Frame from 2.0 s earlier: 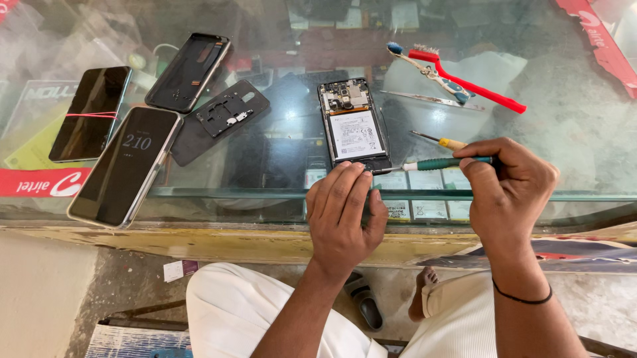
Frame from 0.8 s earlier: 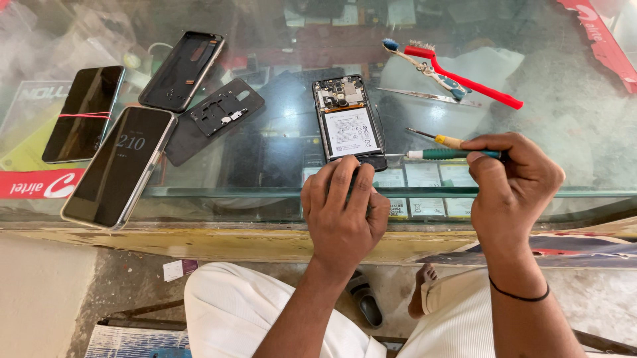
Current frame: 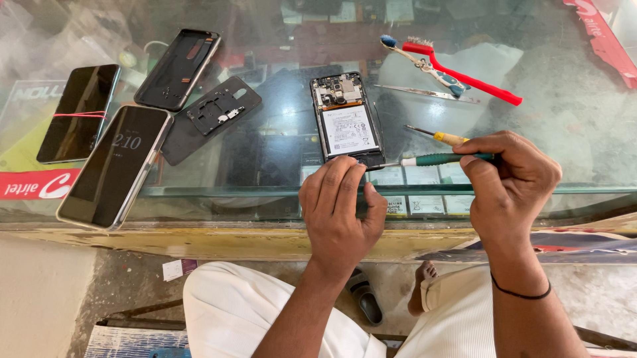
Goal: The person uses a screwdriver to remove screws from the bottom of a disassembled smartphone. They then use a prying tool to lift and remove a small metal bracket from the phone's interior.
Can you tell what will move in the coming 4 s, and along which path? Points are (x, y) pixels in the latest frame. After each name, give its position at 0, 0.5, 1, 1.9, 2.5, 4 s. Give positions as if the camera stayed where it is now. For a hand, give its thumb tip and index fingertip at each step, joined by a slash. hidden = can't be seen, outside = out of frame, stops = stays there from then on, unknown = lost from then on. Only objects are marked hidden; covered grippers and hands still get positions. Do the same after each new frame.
green-handled screwdriver: (436, 159) (432, 161) (431, 161) (433, 161) (452, 133) (388, 138)
yellow-handled screwdriver: (453, 140) (453, 140) (453, 140) (453, 140) (453, 140) (494, 103)
left hand: (367, 185)/(362, 165) (367, 186)/(362, 164) (368, 186)/(362, 164) (367, 187)/(365, 165) (368, 184)/(357, 163) (378, 199)/(368, 166)
right hand: (476, 159)/(462, 153) (471, 159)/(457, 153) (471, 161)/(457, 155) (473, 162)/(458, 155) (472, 140)/(473, 137) (493, 107)/(568, 55)

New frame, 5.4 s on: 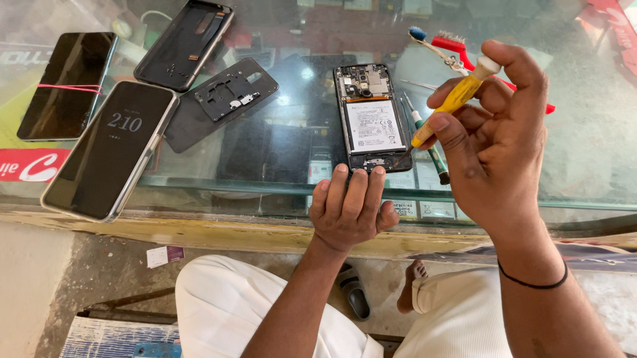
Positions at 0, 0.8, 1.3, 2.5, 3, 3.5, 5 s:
green-handled screwdriver: (430, 145) (430, 145) (430, 145) (430, 145) (430, 145) (430, 145) (460, 190)
yellow-handled screwdriver: (450, 105) (455, 136) (452, 137) (452, 136) (532, 135) (491, 142) (492, 128)
left hand: (389, 205)/(381, 167) (382, 199)/(371, 184) stops
right hand: (436, 114)/(493, 62) (445, 143)/(505, 102) (442, 142)/(501, 100) (439, 140)/(495, 93) (515, 143)/(585, 131) (432, 166)/(454, 152) (490, 204)/(489, 193)

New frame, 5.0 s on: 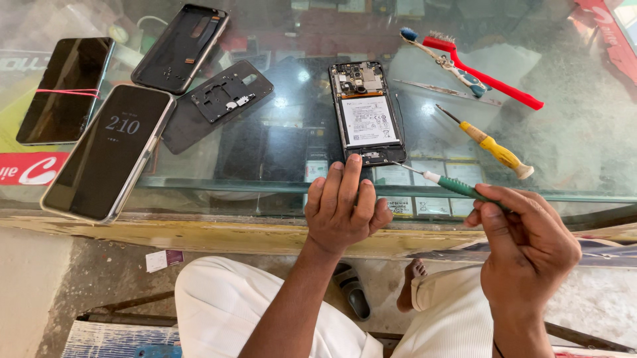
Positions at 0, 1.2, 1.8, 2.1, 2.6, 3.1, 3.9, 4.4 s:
green-handled screwdriver: (453, 185) (450, 179) (480, 168) (458, 111) (449, 124) (447, 125) (448, 149) (460, 141)
left hand: (382, 199)/(370, 183) (381, 198)/(386, 158) (380, 196)/(381, 160) (374, 203)/(372, 164) (365, 202)/(366, 163) (363, 200)/(363, 160) (367, 200)/(362, 155) (363, 167)/(360, 160)
right hand: (484, 200)/(483, 189) (480, 188)/(481, 177) (512, 182)/(513, 171) (478, 132)/(477, 119) (457, 140)/(455, 122) (454, 137)/(451, 121) (458, 150)/(452, 142) (462, 147)/(467, 140)

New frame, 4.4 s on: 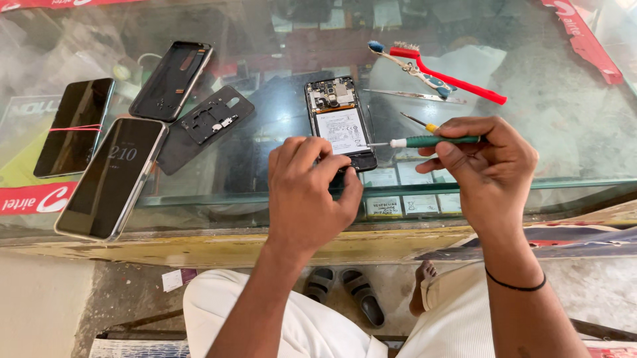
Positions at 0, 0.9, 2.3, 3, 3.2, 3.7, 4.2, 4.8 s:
green-handled screwdriver: (423, 141) (422, 156) (423, 151) (423, 150) (423, 151) (426, 147) (452, 123) (407, 144)
yellow-handled screwdriver: (434, 129) (434, 129) (434, 129) (434, 129) (434, 129) (434, 129) (434, 129) (446, 140)
left hand: (349, 173)/(346, 167) (352, 166)/(360, 159) (352, 165)/(359, 158) (354, 165)/(361, 160) (352, 167)/(361, 163) (356, 167)/(364, 163) (349, 165)/(359, 157) (329, 143)/(338, 139)
right hand: (441, 146)/(445, 139) (451, 154)/(448, 153) (448, 141)/(447, 142) (449, 140)/(447, 142) (448, 139)/(448, 142) (452, 137)/(455, 134) (474, 130)/(496, 130) (465, 145)/(470, 134)

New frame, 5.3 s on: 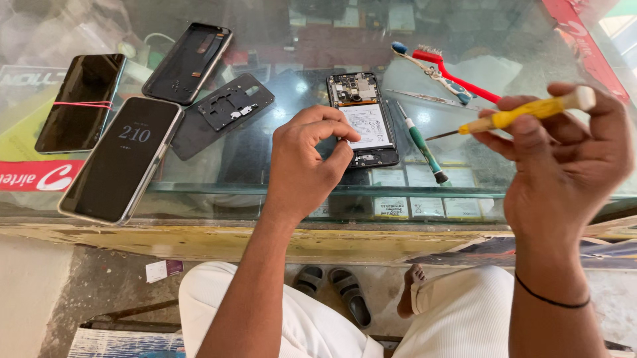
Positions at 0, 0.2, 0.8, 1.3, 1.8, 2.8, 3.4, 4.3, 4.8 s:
yellow-handled screwdriver: (518, 115) (450, 112) (444, 114) (408, 120) (416, 115) (415, 121) (400, 122) (520, 116) (498, 126)
left hand: (342, 145)/(354, 140) (345, 142)/(355, 136) (367, 167)/(369, 155) (366, 166)/(366, 160) (367, 167)/(365, 162) (367, 164)/(360, 167) (366, 165)/(360, 167) (358, 151)/(358, 145) (324, 197)/(307, 171)
right hand: (526, 119)/(563, 93) (456, 106)/(490, 61) (448, 110)/(474, 72) (383, 138)/(415, 83) (393, 144)/(440, 77) (396, 146)/(451, 80) (395, 142)/(425, 90) (491, 134)/(580, 104) (489, 120)/(510, 116)

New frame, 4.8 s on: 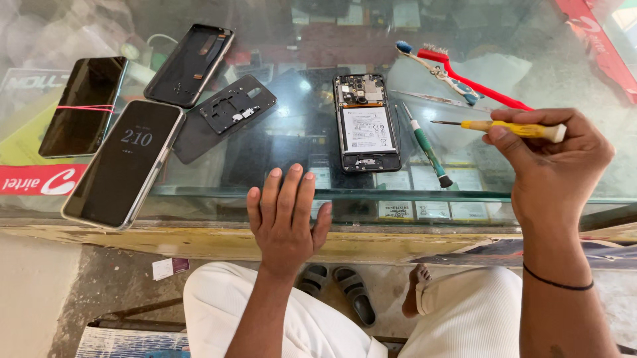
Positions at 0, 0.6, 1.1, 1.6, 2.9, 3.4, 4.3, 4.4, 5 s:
green-handled screwdriver: (427, 147) (427, 147) (434, 141) (417, 153) (345, 173) (354, 169) stops
yellow-handled screwdriver: (506, 127) (476, 140) stops
left hand: (327, 198)/(310, 172) (333, 213)/(319, 187) (338, 211)/(323, 185) (341, 205)/(326, 179) (345, 208)/(331, 183) (300, 152)/(297, 138) (318, 147)/(313, 143) (317, 148)/(313, 146) (312, 148)/(307, 143)
right hand: (496, 120)/(518, 116) (480, 147)/(483, 137) (459, 164)/(466, 153) (440, 174)/(455, 164) (370, 187)/(374, 177) (385, 176)/(381, 169) (378, 180)/(376, 174) stops

